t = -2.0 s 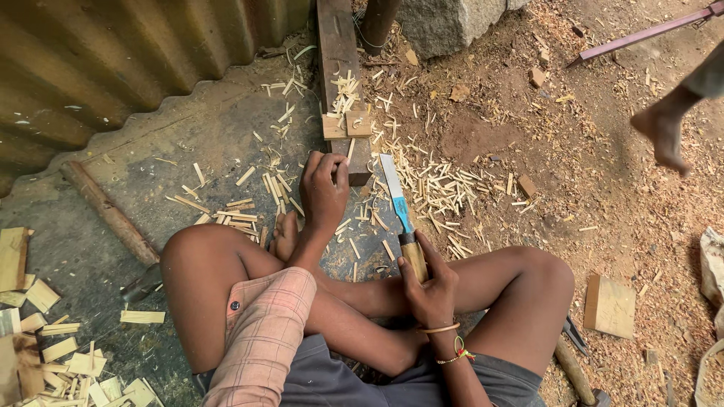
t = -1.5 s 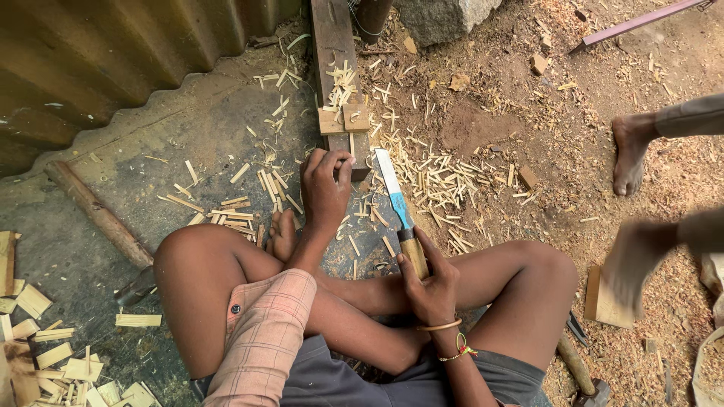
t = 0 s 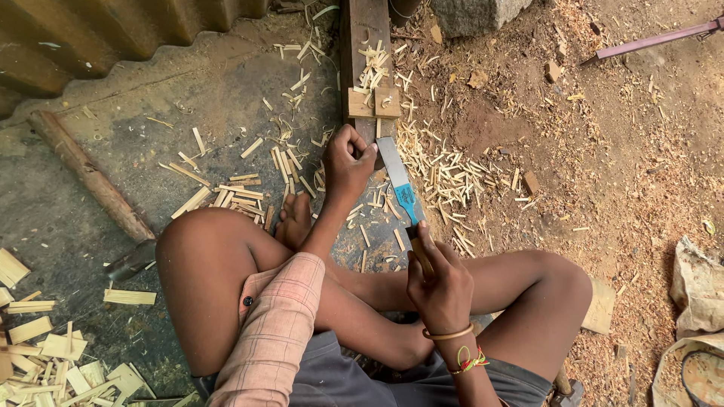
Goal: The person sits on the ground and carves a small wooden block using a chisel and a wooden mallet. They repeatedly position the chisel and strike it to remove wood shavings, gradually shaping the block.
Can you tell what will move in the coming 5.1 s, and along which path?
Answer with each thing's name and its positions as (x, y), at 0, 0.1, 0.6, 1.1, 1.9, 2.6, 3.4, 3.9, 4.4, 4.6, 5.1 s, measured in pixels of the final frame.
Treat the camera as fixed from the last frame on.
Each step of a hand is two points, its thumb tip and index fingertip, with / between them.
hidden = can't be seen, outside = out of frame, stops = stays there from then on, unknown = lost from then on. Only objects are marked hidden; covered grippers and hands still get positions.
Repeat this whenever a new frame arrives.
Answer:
chisel with blue blade and wooden handle: (411, 211) (409, 207) (419, 201) (411, 206) (410, 195) (450, 182) (407, 189) (425, 184) (418, 198) stops
left hand: (374, 146)/(359, 151) (374, 146)/(359, 151) (372, 145)/(359, 153) (373, 144)/(358, 152) (378, 146)/(362, 150) (375, 144)/(363, 143) (378, 142)/(366, 143) (378, 148)/(366, 143) (380, 147)/(381, 134) (382, 142)/(381, 134) (371, 142)/(364, 149)
right hand: (414, 258)/(422, 223) (409, 251)/(418, 216) (416, 250)/(437, 216) (416, 257)/(424, 217) (411, 241)/(422, 207) (437, 232)/(469, 205) (404, 233)/(419, 198) (423, 239)/(443, 202) (415, 239)/(434, 209) stops

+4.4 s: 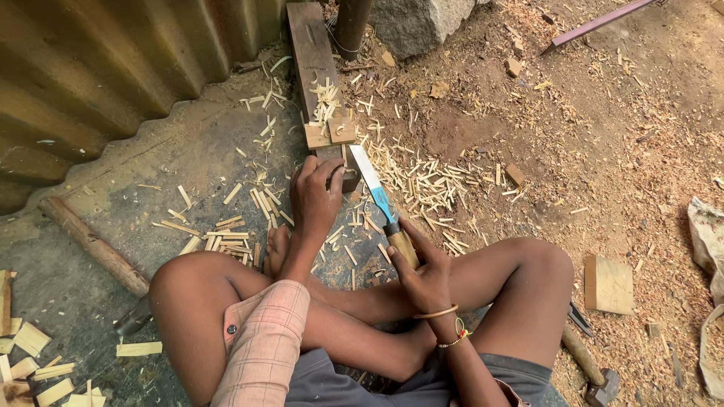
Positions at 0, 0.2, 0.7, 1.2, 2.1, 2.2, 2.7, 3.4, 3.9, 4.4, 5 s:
chisel with blue blade and wooden handle: (386, 210) (385, 211) (383, 211) (375, 216) (370, 220) (366, 217) (359, 219) (369, 221) (374, 214) stops
thin pale wooden peg: (344, 155) (343, 154) (335, 157) (332, 155) (328, 157) (328, 156) (328, 156) (326, 156) (331, 157) stops
left hand: (341, 171)/(339, 159) (342, 166)/(339, 159) (333, 168)/(329, 175) (333, 172)/(328, 171) (328, 170)/(320, 177) (327, 171)/(320, 177) (329, 174)/(320, 179) (327, 170)/(319, 176) (331, 172)/(324, 177) stops
right hand: (390, 249)/(403, 218) (392, 250)/(404, 217) (391, 251)/(402, 218) (387, 254)/(392, 221) (385, 264)/(387, 228) (380, 262)/(383, 229) (371, 259)/(372, 228) (381, 261)/(396, 236) (389, 249)/(403, 225) (394, 254)/(406, 230) (391, 259)/(402, 231)

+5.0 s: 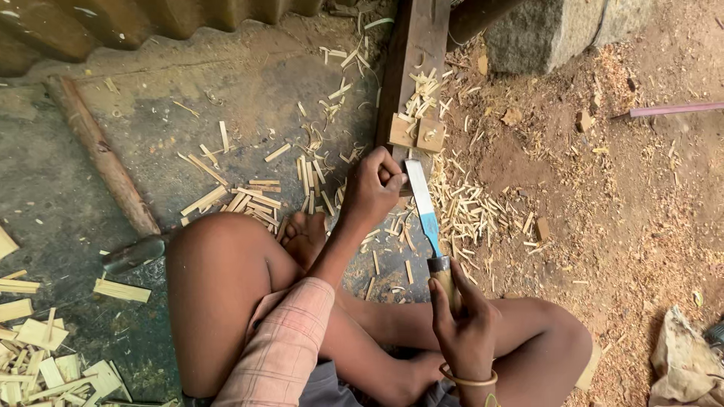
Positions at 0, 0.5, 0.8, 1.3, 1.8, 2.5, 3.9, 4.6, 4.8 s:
chisel with blue blade and wooden handle: (432, 235) (432, 234) (429, 226) (432, 223) (461, 278) (496, 275) (489, 272) (477, 264) (482, 265)
small flat wooden strip: hidden hidden hidden hidden hidden hidden hidden (413, 212) (433, 208)
left hand: (399, 177)/(391, 181) (401, 180)/(392, 182) (401, 172)/(393, 172) (393, 171)/(390, 170) (408, 182)/(395, 170) (450, 224)/(448, 220) (267, 156)/(271, 153) (407, 213)/(411, 202) (423, 211)/(428, 203)
right hand: (437, 288)/(455, 263) (436, 282)/(453, 257) (432, 268)/(449, 244) (436, 265)/(452, 243) (461, 324)/(474, 300) (490, 311)/(490, 289) (485, 309)/(489, 286) (473, 304)/(481, 281) (476, 307)/(488, 279)

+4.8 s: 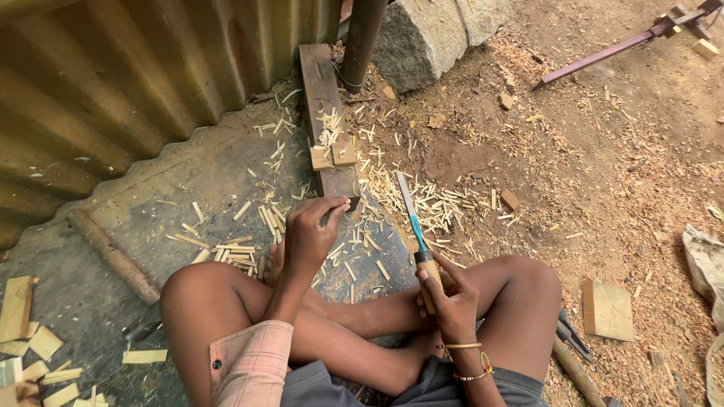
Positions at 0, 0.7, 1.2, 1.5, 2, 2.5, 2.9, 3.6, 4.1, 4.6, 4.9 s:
chisel with blue blade and wooden handle: (419, 237) (433, 219) (412, 163) (387, 148) (381, 138) (379, 136) (379, 144) (380, 146) (384, 146) (387, 154) (378, 143)
small flat wooden strip: (347, 202) (344, 187) (348, 186) (348, 193) (349, 189) (349, 190) (355, 193) (349, 195) (345, 195) (349, 198) (343, 187)
left hand: (341, 207)/(341, 199) (342, 192)/(341, 184) (343, 191)/(342, 184) (345, 193)/(342, 185) (344, 192)/(342, 186) (347, 194)/(345, 189) (351, 194)/(350, 188) (347, 200)/(344, 187) (343, 201)/(341, 188) (348, 203)/(344, 192) (340, 194)/(337, 180)
right hand: (423, 274)/(432, 249) (430, 257)/(439, 215) (389, 139)/(413, 136) (369, 131)/(387, 135) (358, 120)/(375, 123) (356, 116)/(371, 121) (350, 130)/(370, 125) (352, 131)/(372, 132) (356, 129)/(374, 134) (362, 140)/(379, 142) (353, 130)/(375, 139)

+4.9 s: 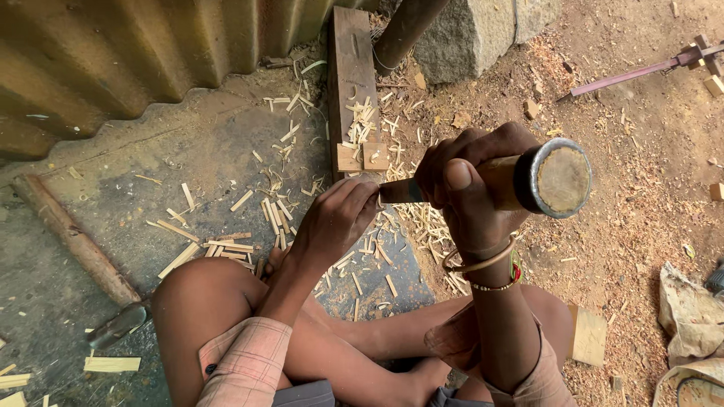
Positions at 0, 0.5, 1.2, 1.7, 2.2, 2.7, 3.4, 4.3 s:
chisel with blue blade and wooden handle: (481, 184) (463, 178) (478, 185) (461, 177) (450, 175) (443, 175) (464, 220) (539, 329)
left hand: (373, 202)/(373, 186) (376, 208)/(376, 192) (378, 212)/(379, 190) (370, 203)/(371, 191) (370, 199)/(370, 189) (369, 203)/(368, 193) (356, 208)/(360, 198) (342, 280)/(341, 281)
right hand: (456, 164)/(469, 172) (434, 159)/(450, 163) (451, 164)/(466, 168) (429, 160)/(443, 161) (411, 161)/(431, 161) (404, 165)/(423, 162) (440, 194)/(457, 198) (514, 319)/(533, 311)

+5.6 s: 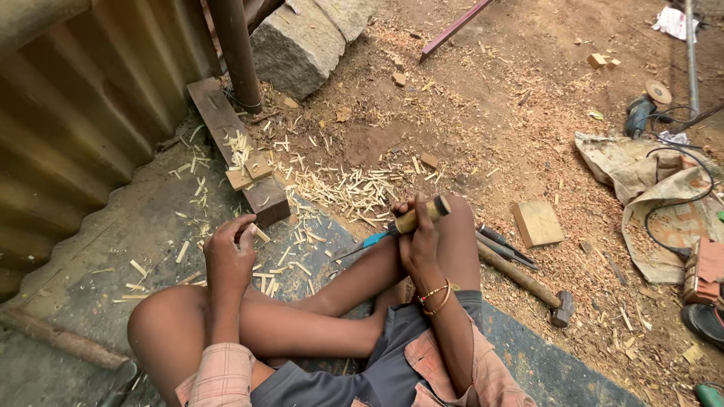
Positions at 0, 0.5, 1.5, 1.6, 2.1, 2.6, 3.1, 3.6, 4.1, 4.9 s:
chisel with blue blade and wooden handle: (393, 230) (359, 228) (248, 153) (248, 150) (241, 152) (230, 145) (234, 148) (242, 154) (237, 155) (234, 163)
small flat wooden strip: (260, 234) (244, 200) (254, 203) (254, 203) (254, 204) (251, 200) (248, 198) (247, 201) (248, 202) hidden
left hand: (250, 226)/(252, 215) (246, 205)/(241, 197) (249, 204)/(249, 196) (249, 204)/(249, 197) (247, 202)/(247, 197) (246, 202)/(245, 194) (243, 201)/(242, 193) (239, 198)/(238, 189) (240, 198)/(241, 187) (247, 201)/(245, 194)
right hand: (420, 195)/(413, 200) (368, 199)/(369, 205) (220, 143)/(242, 144) (220, 139)/(241, 142) (212, 138)/(231, 143) (190, 144)/(215, 146) (198, 143)/(221, 146) (211, 141)/(232, 148) (206, 148)/(223, 152) (200, 163)/(218, 165)

